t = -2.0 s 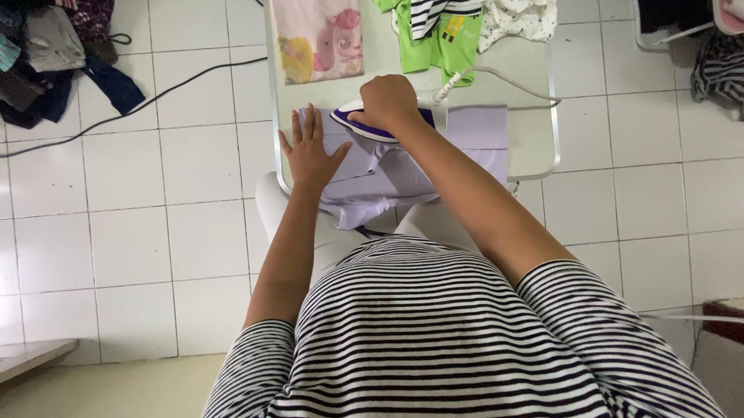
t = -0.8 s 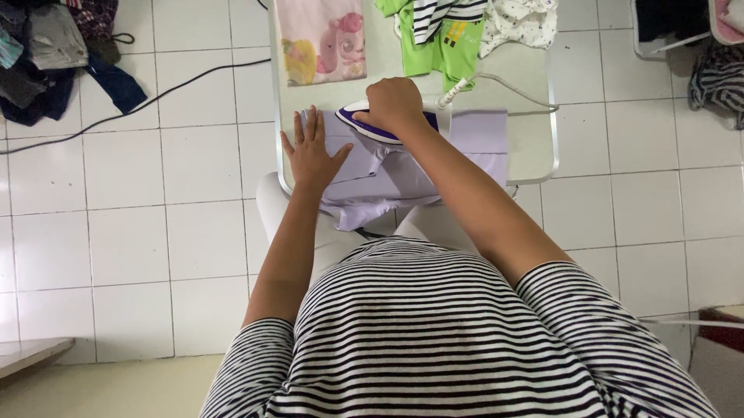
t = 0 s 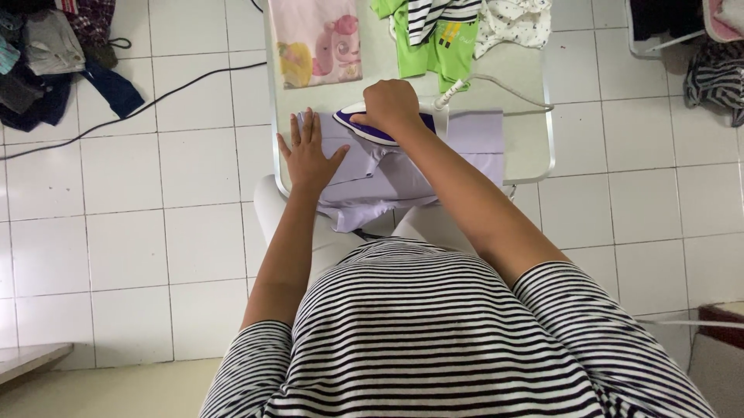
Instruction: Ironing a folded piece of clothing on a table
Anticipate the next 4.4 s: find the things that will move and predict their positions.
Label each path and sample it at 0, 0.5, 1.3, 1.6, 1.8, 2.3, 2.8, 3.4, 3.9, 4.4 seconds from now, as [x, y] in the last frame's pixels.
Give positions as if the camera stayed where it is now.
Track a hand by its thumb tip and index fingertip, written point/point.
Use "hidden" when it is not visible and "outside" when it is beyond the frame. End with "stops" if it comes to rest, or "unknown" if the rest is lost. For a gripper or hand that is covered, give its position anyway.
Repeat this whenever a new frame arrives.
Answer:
right hand: [349, 120]/[379, 112] [350, 118]/[379, 111] [358, 123]/[379, 109] [358, 122]/[380, 109] [360, 121]/[380, 108] stops

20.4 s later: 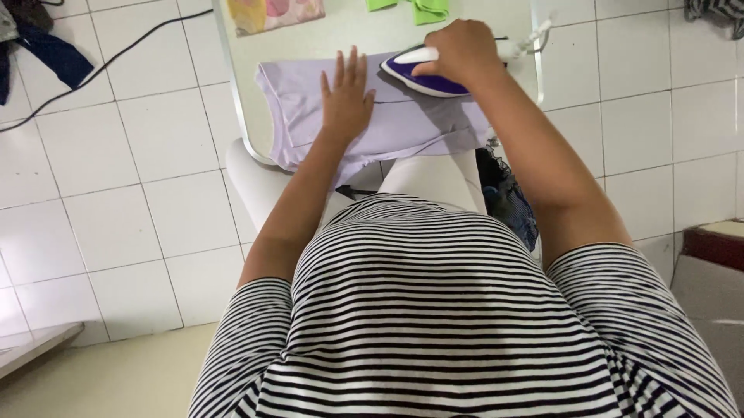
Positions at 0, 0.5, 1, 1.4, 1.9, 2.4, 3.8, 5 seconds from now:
right hand: [413, 74]/[438, 54] [410, 60]/[435, 43] [407, 62]/[437, 49] [412, 77]/[443, 62] [412, 83]/[440, 65] [406, 69]/[441, 57] [399, 63]/[441, 54] [401, 57]/[431, 43]

